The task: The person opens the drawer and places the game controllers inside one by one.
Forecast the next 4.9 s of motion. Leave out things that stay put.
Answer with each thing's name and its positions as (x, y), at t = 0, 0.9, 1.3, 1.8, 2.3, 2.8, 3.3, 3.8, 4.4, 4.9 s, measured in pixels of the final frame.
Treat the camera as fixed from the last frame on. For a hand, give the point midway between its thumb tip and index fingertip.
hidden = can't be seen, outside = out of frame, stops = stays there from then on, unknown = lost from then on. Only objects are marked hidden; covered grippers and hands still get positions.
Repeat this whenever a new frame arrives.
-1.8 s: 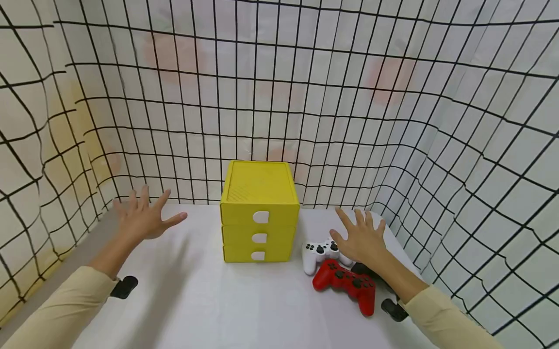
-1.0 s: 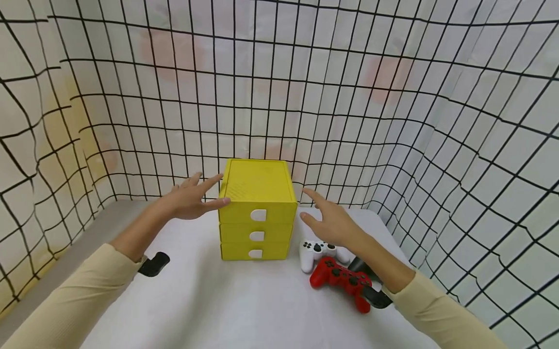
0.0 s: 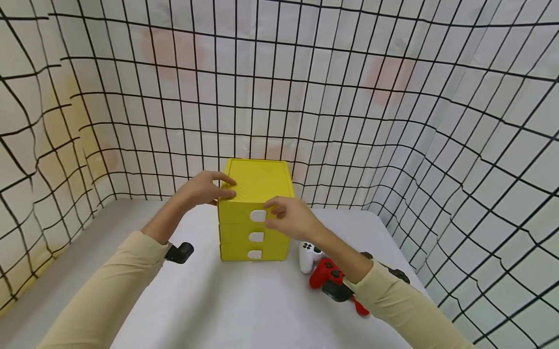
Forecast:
yellow drawer with white handle: (256, 213) (257, 214) (256, 215) (255, 218) (256, 229) (256, 238) stops
right hand: (268, 215) (267, 213) (267, 214) (268, 221) (269, 237) (270, 248) (284, 241) (315, 240) (346, 252) (362, 274)

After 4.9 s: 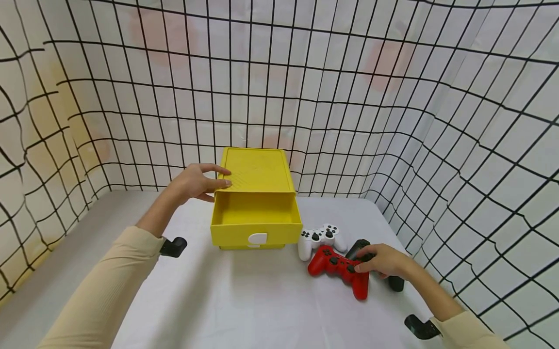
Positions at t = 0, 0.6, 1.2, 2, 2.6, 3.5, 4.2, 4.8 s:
red game controller: (341, 267) (341, 267) (339, 267) (346, 248) (354, 213) (326, 192) (297, 194) (287, 197)
right hand: (359, 262) (353, 267) (350, 269) (357, 251) (364, 215) (337, 193) (309, 195) (299, 196)

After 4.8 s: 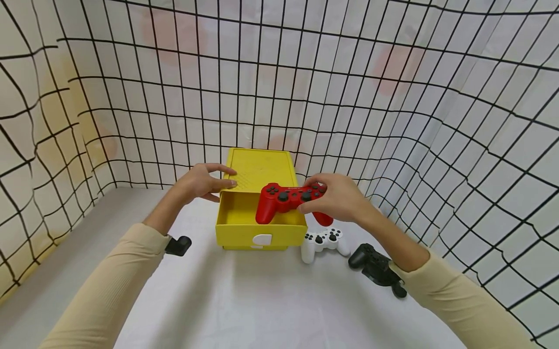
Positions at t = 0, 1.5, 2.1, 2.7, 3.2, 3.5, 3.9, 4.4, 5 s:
red game controller: (293, 199) (269, 205) (262, 207) (261, 210) (261, 211) (260, 212) (262, 212) (265, 214) (265, 217)
right hand: (305, 197) (279, 202) (269, 206) (266, 205) (267, 206) (269, 205) (272, 207) (274, 211) (277, 214)

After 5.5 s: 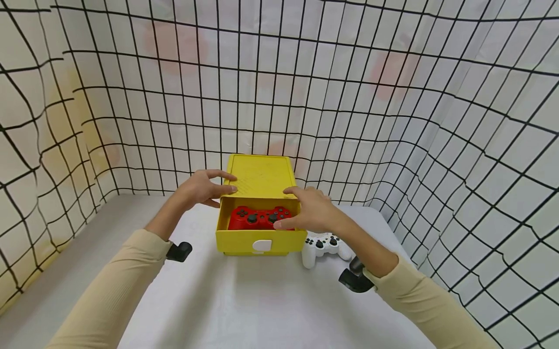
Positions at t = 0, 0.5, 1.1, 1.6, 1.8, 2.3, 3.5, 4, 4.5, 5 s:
yellow drawer with white handle: (261, 236) (261, 236) (261, 232) (262, 222) (261, 219) (261, 218) (260, 209) stops
right hand: (283, 208) (291, 213) (290, 212) (290, 206) (290, 204) (292, 206) (293, 201) (288, 208) (271, 226) (267, 229)

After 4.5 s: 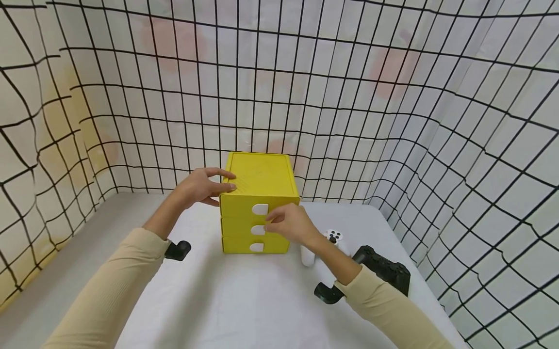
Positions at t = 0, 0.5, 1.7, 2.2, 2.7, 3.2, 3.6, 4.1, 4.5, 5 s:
yellow drawer with white handle: (257, 228) (257, 228) (257, 242) (258, 252) stops
right hand: (270, 225) (266, 228) (270, 248) (271, 260) (268, 264) (293, 243) (328, 234) (375, 242) (396, 255) (395, 267)

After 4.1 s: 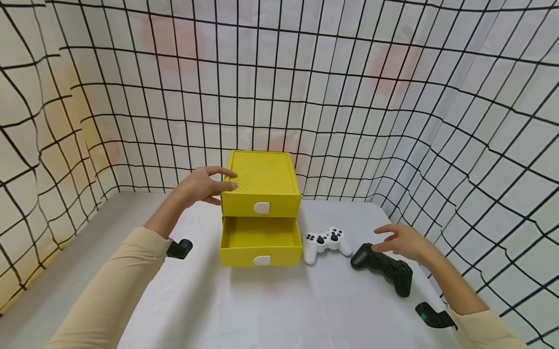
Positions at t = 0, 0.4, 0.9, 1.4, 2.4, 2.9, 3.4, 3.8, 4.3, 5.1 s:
black game controller: (384, 266) (384, 266) (384, 266) (384, 265) (385, 258) (367, 233) (332, 218) (310, 212) (290, 218) (262, 223)
right hand: (376, 240) (398, 253) (397, 266) (394, 266) (398, 258) (383, 237) (350, 222) (328, 216) (308, 219) (277, 225)

